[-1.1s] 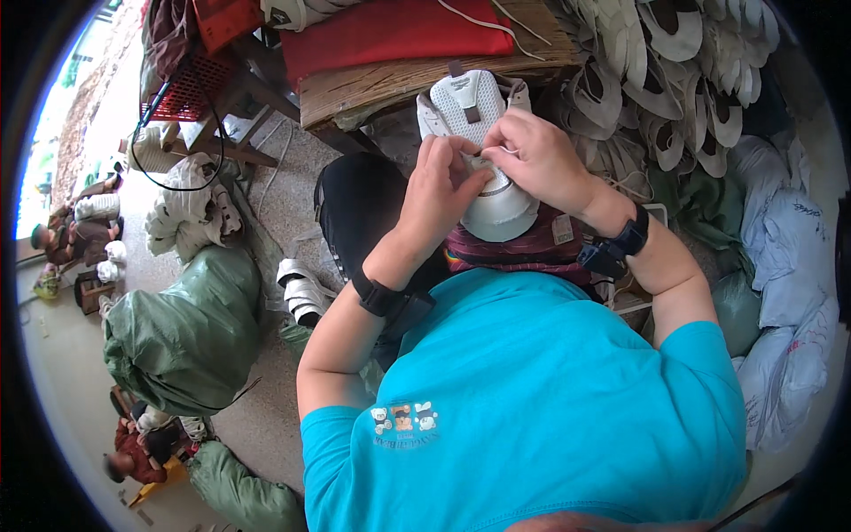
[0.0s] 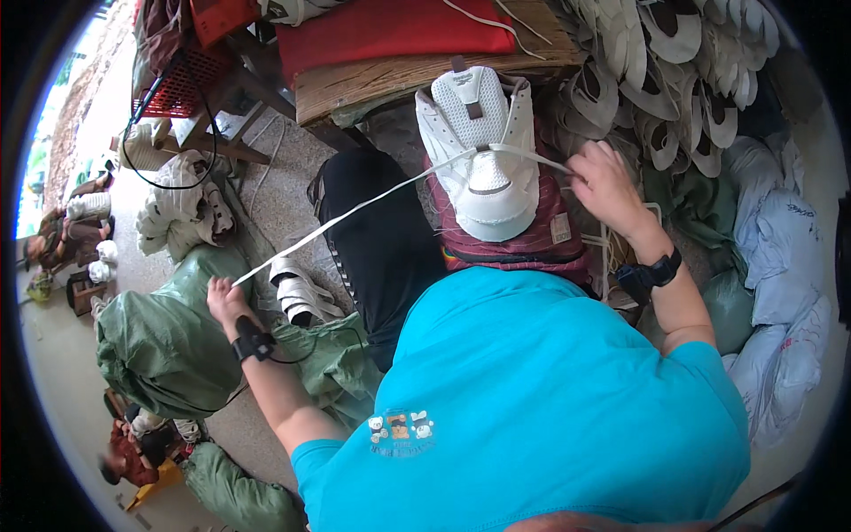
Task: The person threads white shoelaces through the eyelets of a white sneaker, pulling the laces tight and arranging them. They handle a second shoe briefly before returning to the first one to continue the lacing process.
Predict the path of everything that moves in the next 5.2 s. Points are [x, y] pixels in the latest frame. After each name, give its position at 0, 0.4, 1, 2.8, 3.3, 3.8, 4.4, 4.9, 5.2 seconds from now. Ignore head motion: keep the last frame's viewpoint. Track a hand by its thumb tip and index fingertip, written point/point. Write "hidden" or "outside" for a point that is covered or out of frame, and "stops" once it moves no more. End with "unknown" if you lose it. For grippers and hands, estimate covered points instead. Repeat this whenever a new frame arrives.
white shoelace: [476, 149] [479, 146] [476, 146] [482, 143] [513, 151] [509, 146] [492, 136] [480, 122] [473, 113]
left hand: [214, 265]/[215, 261] [387, 152]/[397, 138] [458, 156]/[457, 171] [461, 96]/[462, 103] [499, 135]/[500, 124] [499, 143]/[506, 134] [478, 111]/[475, 105] [484, 143]/[470, 130] [466, 120]/[471, 121]
right hand: [576, 173]/[577, 167] [614, 165]/[602, 158] [637, 206]/[632, 206] [516, 153]/[503, 111] [533, 163]/[521, 129] [518, 155]/[523, 130] [514, 145]/[518, 131] [488, 113]/[483, 116] [486, 100]/[476, 98]

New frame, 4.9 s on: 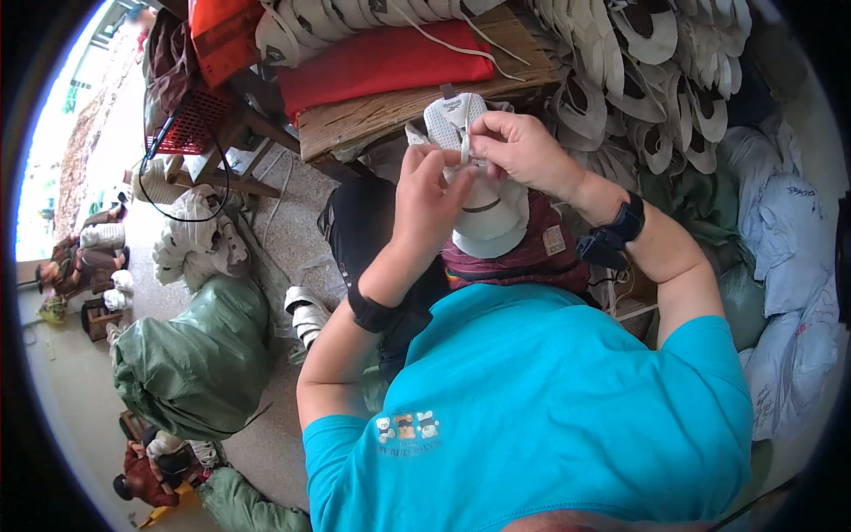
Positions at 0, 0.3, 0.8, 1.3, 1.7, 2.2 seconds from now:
white shoelace: [465, 149] [457, 142] [446, 149] [511, 153] [450, 134] [438, 165]
left hand: [470, 169]/[457, 158] [452, 149]/[457, 149] [436, 141]/[450, 131] [490, 226]/[509, 255] [347, 70]/[410, 90] [347, 43]/[397, 70]
right hand: [471, 140]/[468, 143] [466, 128]/[458, 127] [439, 92]/[429, 87] outside [492, 163]/[487, 159] [459, 191]/[461, 180]

